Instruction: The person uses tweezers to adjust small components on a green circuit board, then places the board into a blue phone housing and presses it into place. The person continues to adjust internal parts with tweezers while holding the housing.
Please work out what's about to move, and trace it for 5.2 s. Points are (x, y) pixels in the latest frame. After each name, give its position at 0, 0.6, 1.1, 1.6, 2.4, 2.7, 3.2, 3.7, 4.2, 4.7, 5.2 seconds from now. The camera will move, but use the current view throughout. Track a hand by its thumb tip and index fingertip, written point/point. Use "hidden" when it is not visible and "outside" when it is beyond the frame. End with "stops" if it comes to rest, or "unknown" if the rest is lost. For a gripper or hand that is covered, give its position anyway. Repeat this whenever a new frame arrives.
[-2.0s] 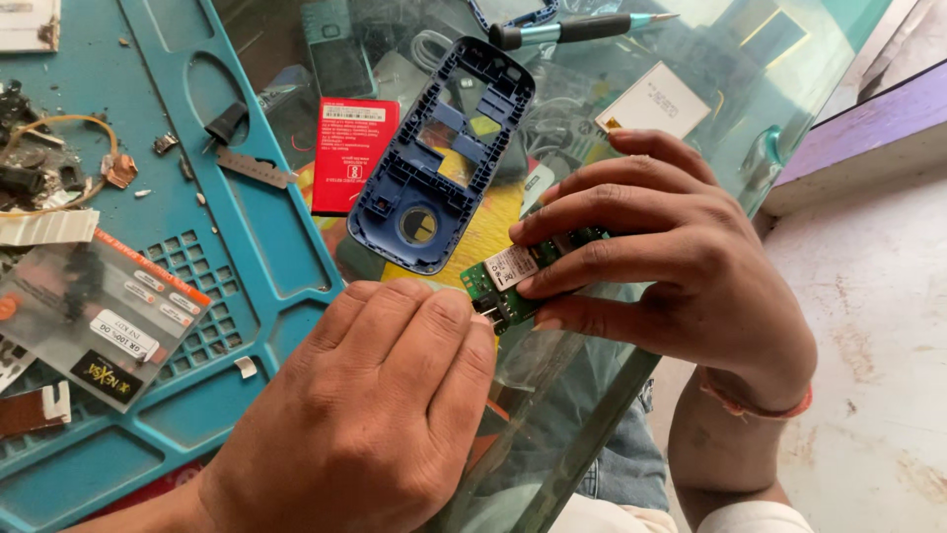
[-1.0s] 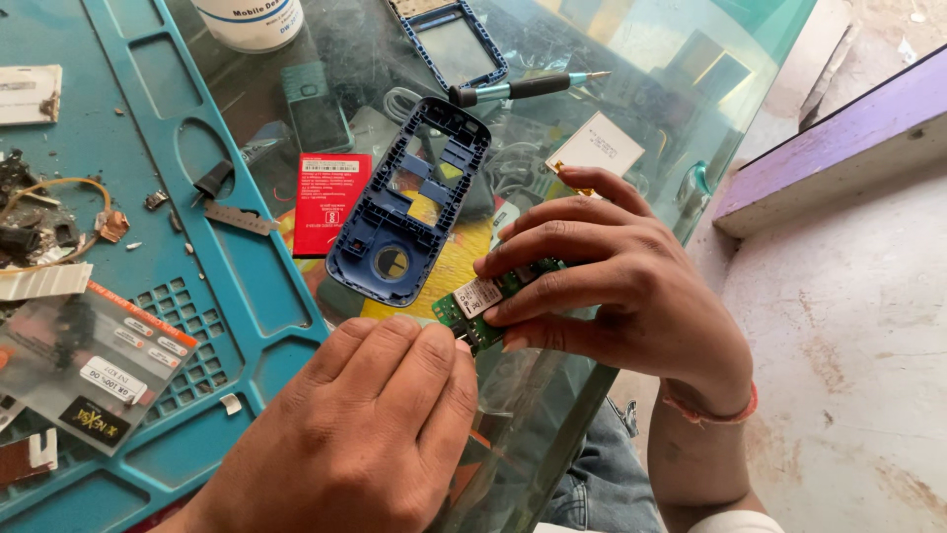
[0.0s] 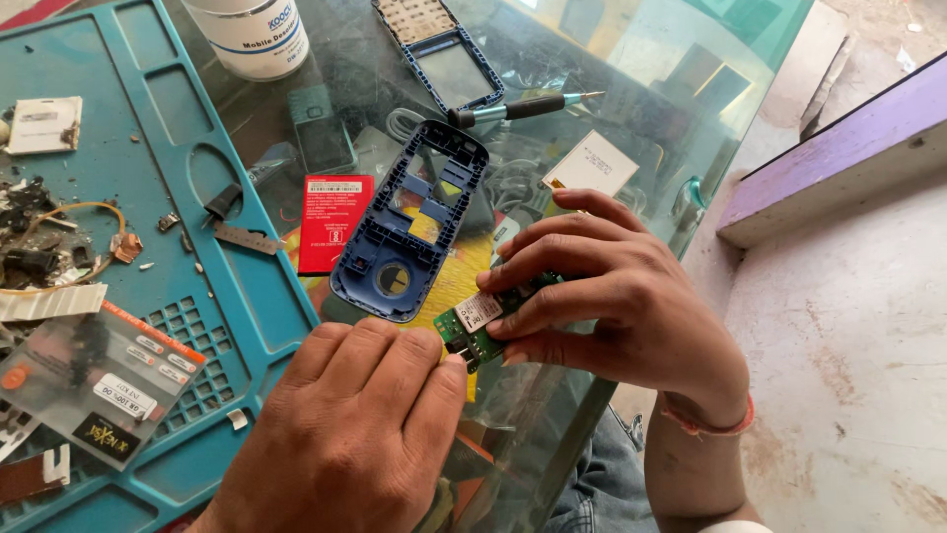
metal tweezers: (459, 355) (462, 354) (462, 358) (464, 355) hidden hidden (464, 375) (444, 383) (442, 365) stops
left hand: (448, 402)/(450, 355) (441, 423)/(455, 359) (446, 417)/(456, 357) (445, 416)/(455, 360) (447, 423)/(460, 364) (445, 427)/(459, 364) (425, 431)/(440, 367) (431, 440)/(439, 383) (428, 429)/(437, 371) (428, 428)/(420, 381) (419, 427)/(420, 376)

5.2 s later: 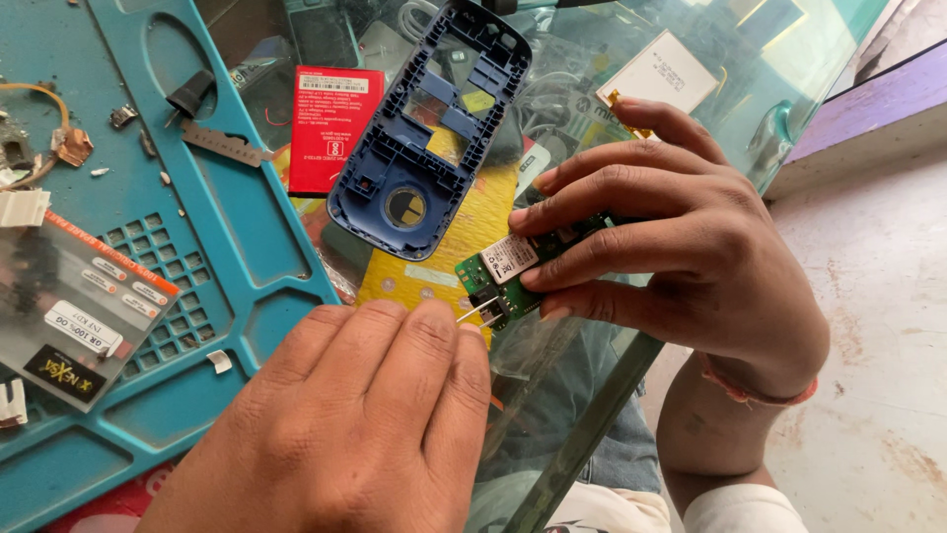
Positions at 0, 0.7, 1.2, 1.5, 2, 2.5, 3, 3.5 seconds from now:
green circuit board: (547, 247) (548, 245) (551, 247) (551, 248) (552, 249) (557, 248) (561, 253) (561, 267)
metal tweezers: (471, 315) (472, 317) (476, 316) (479, 316) (480, 317) (481, 316) (485, 319) (489, 329)
left hand: (444, 390)/(447, 330) (441, 392)/(448, 339) (444, 395)/(458, 335) (441, 392)/(460, 331) (447, 393)/(465, 333) (446, 397)/(466, 328) (458, 398)/(469, 339) (460, 417)/(473, 351)
right hand: (550, 324)/(544, 288) (553, 325)/(543, 284) (551, 326)/(544, 286) (553, 327)/(542, 287) (553, 326)/(543, 289) (561, 342)/(531, 311) (569, 354)/(528, 337) (567, 353)/(536, 322)

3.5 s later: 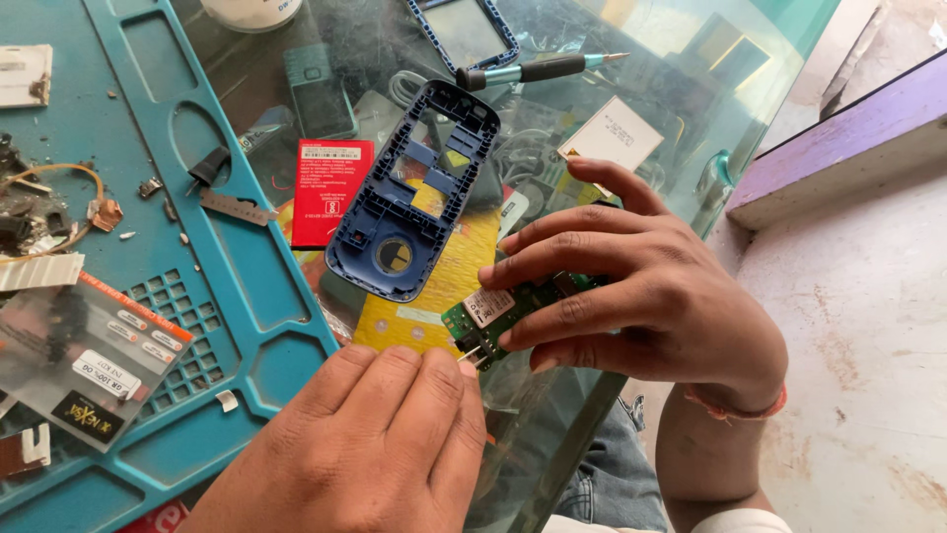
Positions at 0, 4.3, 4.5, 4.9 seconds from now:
green circuit board: (528, 299) (546, 277) stops
left hand: (446, 437)/(455, 377) (456, 423)/(466, 381) stops

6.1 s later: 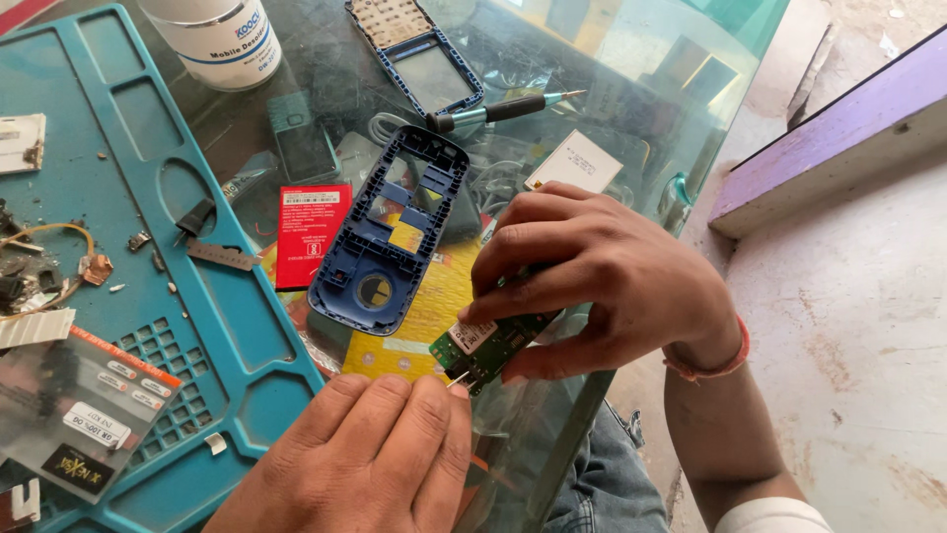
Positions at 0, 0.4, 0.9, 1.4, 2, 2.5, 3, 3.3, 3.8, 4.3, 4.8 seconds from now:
right hand: (508, 382)/(469, 322) (503, 382)/(469, 327) (505, 382)/(472, 326) (504, 383)/(471, 327) (503, 386)/(469, 329) (505, 384)/(470, 330) (504, 382)/(470, 330) (504, 384)/(471, 328) (507, 374)/(471, 324) (516, 364)/(473, 327) (515, 368)/(470, 329)

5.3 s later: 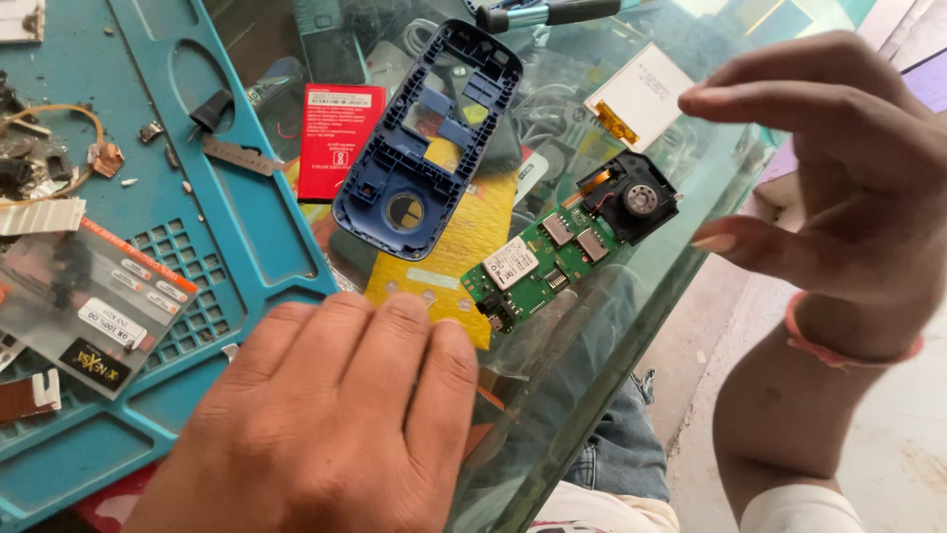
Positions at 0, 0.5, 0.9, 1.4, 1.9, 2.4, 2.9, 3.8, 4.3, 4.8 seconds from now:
green circuit board: (570, 241) (581, 241) (538, 277) (552, 320) (525, 335) (525, 309) (532, 302) (534, 288) (551, 220) (582, 237)
blue phone back housing: (428, 139) (428, 139) (428, 139) (428, 139) (465, 150) (707, 97) (774, 257) (677, 310) (649, 303) (596, 321)
metal tweezers: hidden hidden hidden hidden hidden hidden hidden (429, 386) (438, 416) (497, 386)
left hand: (439, 373)/(432, 325) (524, 350)/(518, 243) (479, 386)/(474, 249) (479, 420)/(461, 307) (470, 446)/(436, 343) (464, 425)/(431, 312) (494, 409)/(439, 322) (505, 374)/(460, 298) (482, 279)/(481, 256) (512, 299)/(492, 263)
right hand: (678, 247)/(699, 107) (656, 254)/(649, 148) (657, 268)/(639, 178) (525, 142)/(438, 41) (502, 148)/(461, 84) (718, 169)/(725, 74) (756, 340)/(882, 167) (701, 415)/(722, 262) (667, 346)/(743, 210) (642, 345)/(721, 205)

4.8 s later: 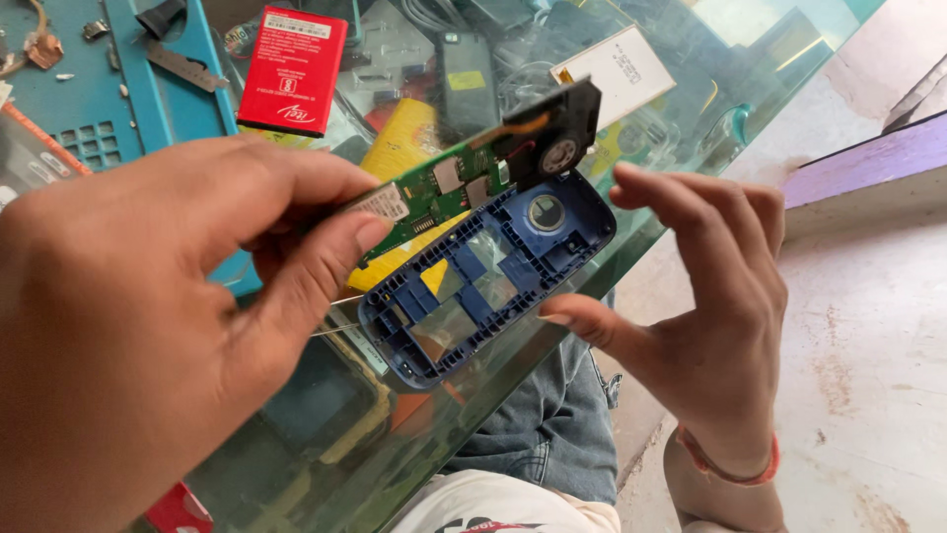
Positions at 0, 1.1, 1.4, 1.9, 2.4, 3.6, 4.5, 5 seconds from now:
green circuit board: (462, 178) (465, 241) (462, 248) (458, 259) (471, 267) (470, 253) (471, 259) (476, 261)
blue phone back housing: (487, 278) (486, 279) (484, 279) (480, 272) (474, 272) (476, 262) stops
metal tweezers: (334, 315) hidden hidden (196, 350) (193, 355) (326, 300) (223, 320) (149, 335)
left hand: (364, 227)/(348, 187) (378, 341)/(381, 294) (369, 347)/(378, 298) (372, 371)/(377, 324) (394, 382)/(424, 320) (424, 404)/(437, 289) (420, 379)/(424, 265) (430, 372)/(429, 276)
right hand: (534, 311)/(627, 168) (537, 289)/(604, 167) (539, 287)/(606, 171) (539, 293)/(605, 178) (540, 291)/(598, 182) (584, 318)/(563, 168) (575, 270)/(558, 160) (580, 268)/(559, 158)

